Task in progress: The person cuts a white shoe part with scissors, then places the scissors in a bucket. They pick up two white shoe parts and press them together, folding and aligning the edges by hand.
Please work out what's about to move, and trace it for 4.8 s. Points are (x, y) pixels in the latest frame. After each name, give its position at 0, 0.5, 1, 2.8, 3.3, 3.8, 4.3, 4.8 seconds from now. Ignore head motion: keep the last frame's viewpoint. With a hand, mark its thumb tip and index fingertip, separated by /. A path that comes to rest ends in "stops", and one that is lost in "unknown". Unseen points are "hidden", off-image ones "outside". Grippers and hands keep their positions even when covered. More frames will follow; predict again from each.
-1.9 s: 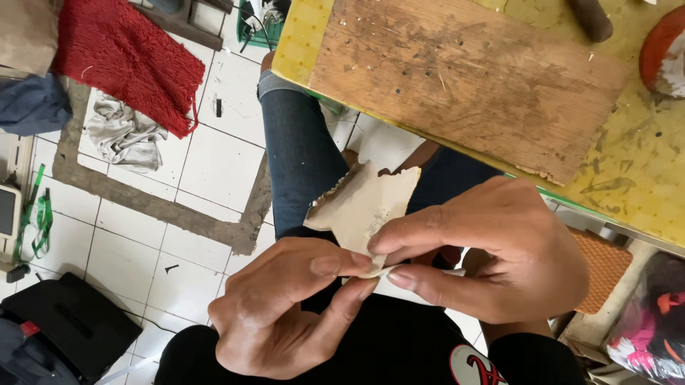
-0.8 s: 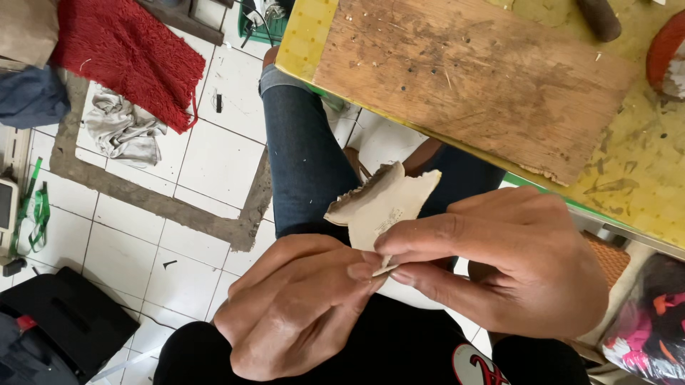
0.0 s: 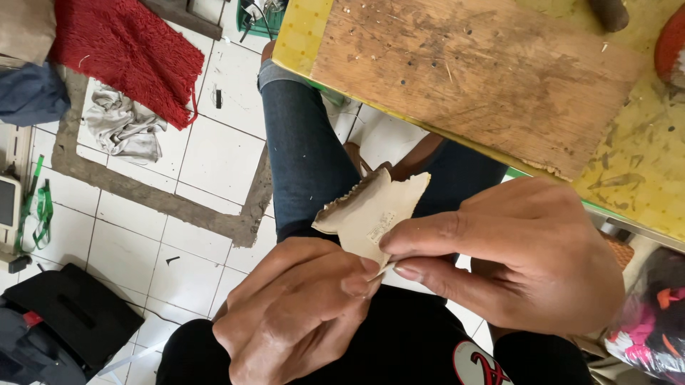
white shoe parts (two joined layers): (374, 219) (370, 222) (374, 222) (427, 211) (420, 215) (430, 215) (435, 212) (427, 211)
left hand: (381, 268)/(361, 280) (392, 278)/(358, 272) (380, 267)/(347, 261) unknown
right hand: (399, 265)/(390, 248) (399, 271)/(381, 249) (399, 264)/(386, 255) (453, 253)/(450, 235) (449, 254)/(448, 238) (455, 252)/(456, 238) (449, 254)/(446, 240) (453, 234)/(471, 208)

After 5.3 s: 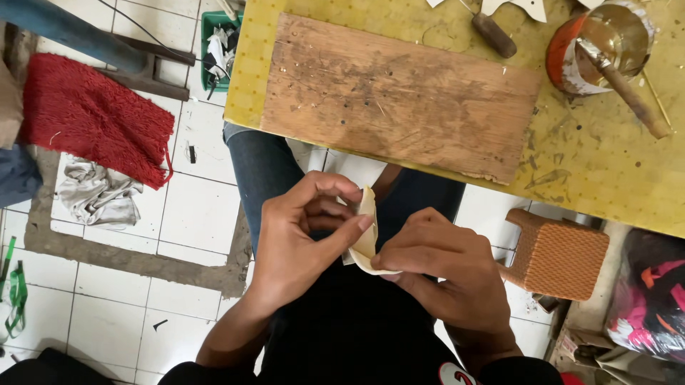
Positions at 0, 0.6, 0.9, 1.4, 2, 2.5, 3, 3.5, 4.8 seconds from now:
white shoe parts (two joined layers): (365, 237) (368, 246) (367, 242) (364, 245) (360, 243) (361, 245) (360, 246) (359, 244) (335, 234)
left hand: (369, 220)/(355, 198) (359, 250)/(355, 229) (361, 264)/(349, 241) (361, 272)/(345, 249) (358, 276)/(339, 252) (355, 277)/(335, 259) (355, 277)/(336, 262) (354, 278)/(329, 247) (356, 276)/(329, 262)
right hand: (381, 262)/(378, 263) (384, 252)/(380, 252) (387, 256)/(382, 260) (388, 259)/(380, 264) (382, 260)/(373, 265) (375, 268)/(369, 272) (374, 274)/(370, 278) (374, 275)/(368, 273) (380, 268)/(366, 251)

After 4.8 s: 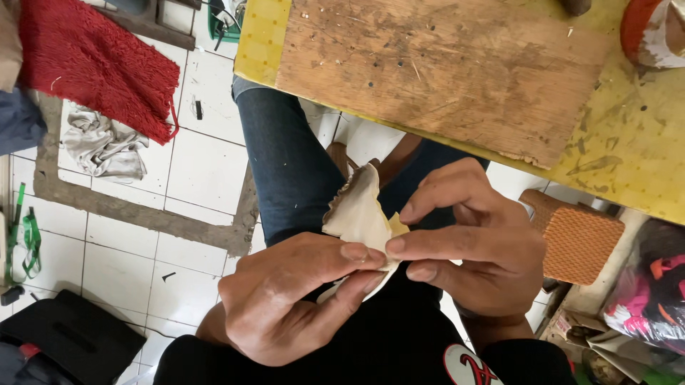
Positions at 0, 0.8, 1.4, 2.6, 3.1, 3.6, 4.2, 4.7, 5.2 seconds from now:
white shoe parts (two joined layers): (363, 222) (354, 230) (351, 235) (338, 227) (385, 227) (411, 212) (419, 240) (420, 234) (422, 241)
left hand: (384, 272)/(357, 258) (381, 284)/(371, 265) (380, 292)/(375, 275) (376, 280)/(375, 260) (383, 298)/(366, 245) (370, 244)/(361, 227) (387, 292)/(372, 276) (385, 287)/(368, 279) (388, 292)/(372, 285)
right hand: (414, 267)/(398, 244) (405, 276)/(393, 256) (407, 276)/(396, 266) (409, 248)/(389, 262) (441, 248)/(434, 251) (467, 226)/(468, 226) (474, 250)/(477, 228) (480, 248)/(480, 244) (488, 254)/(480, 252)

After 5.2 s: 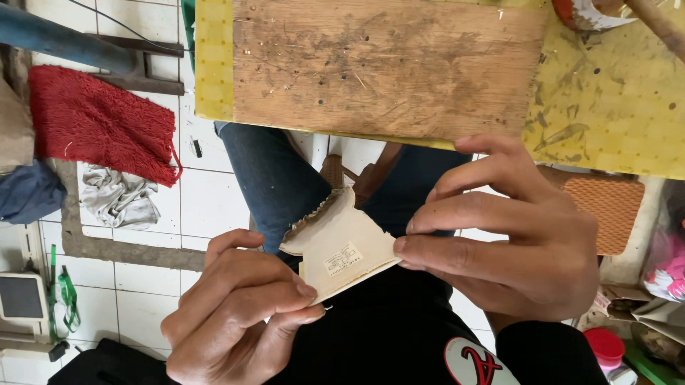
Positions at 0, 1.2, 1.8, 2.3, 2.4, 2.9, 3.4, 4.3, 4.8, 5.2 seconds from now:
white shoe parts (two joined layers): (344, 248) (337, 252) (337, 260) (327, 257) (327, 258) (325, 259) (320, 266) (314, 266) (310, 258) (308, 259)
left hand: (316, 301)/(305, 297) (314, 305)/(305, 302) (306, 321)/(308, 316) (299, 321)/(301, 317) (300, 321)/(301, 319) (302, 320)/(298, 316) (297, 328)/(299, 323) (296, 325)/(293, 319) (291, 318)/(284, 311) (293, 320)/(287, 314)
right hand: (405, 250)/(401, 249) (394, 258)/(392, 256) (386, 282)/(378, 255) (378, 280)/(370, 263) (379, 281)/(370, 264) (385, 280)/(371, 270) (372, 298)/(360, 273) (358, 297)/(351, 277) (353, 285)/(347, 269) (357, 285)/(347, 275)

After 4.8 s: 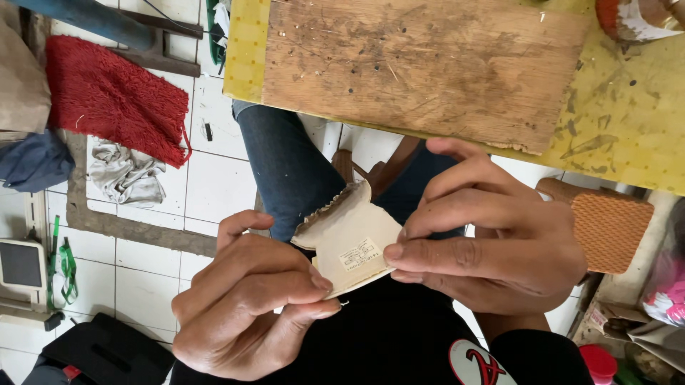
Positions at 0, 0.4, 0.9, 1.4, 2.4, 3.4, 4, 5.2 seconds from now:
left hand: (330, 298)/(320, 291) (332, 300)/(323, 295) (335, 303)/(324, 296) (336, 302)/(331, 298) (340, 301)/(338, 292) (350, 296)/(337, 282) (356, 293)/(320, 292) (320, 290)/(268, 281)
right hand: (394, 270)/(388, 254) (399, 271)/(388, 261) (389, 277)/(382, 260) (397, 278)/(386, 266) (386, 286)/(383, 276) (379, 278)/(372, 269) (388, 273)/(383, 267) (390, 286)/(393, 219)

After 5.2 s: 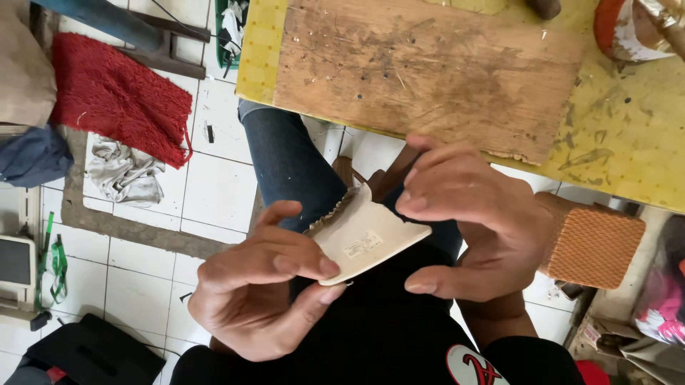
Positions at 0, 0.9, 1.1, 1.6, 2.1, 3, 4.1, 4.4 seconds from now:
white shoe parts (two joined layers): (362, 236) (334, 239) (328, 240) (323, 244) (320, 245) (311, 235) (334, 226) (315, 221)
left hand: (334, 282)/(287, 269) (275, 285)/(206, 266) (270, 286)/(199, 274) (270, 293)/(195, 293) (278, 288)/(202, 304) (252, 271)/(210, 279) (316, 252)/(307, 241) (316, 255)/(298, 245)
right hand: (401, 281)/(407, 216) (388, 234)/(387, 224) (378, 233)/(379, 216) (371, 237)/(380, 218) (369, 244)/(375, 228) (334, 248)/(377, 161) (317, 271)/(315, 252) (323, 255)/(323, 251)

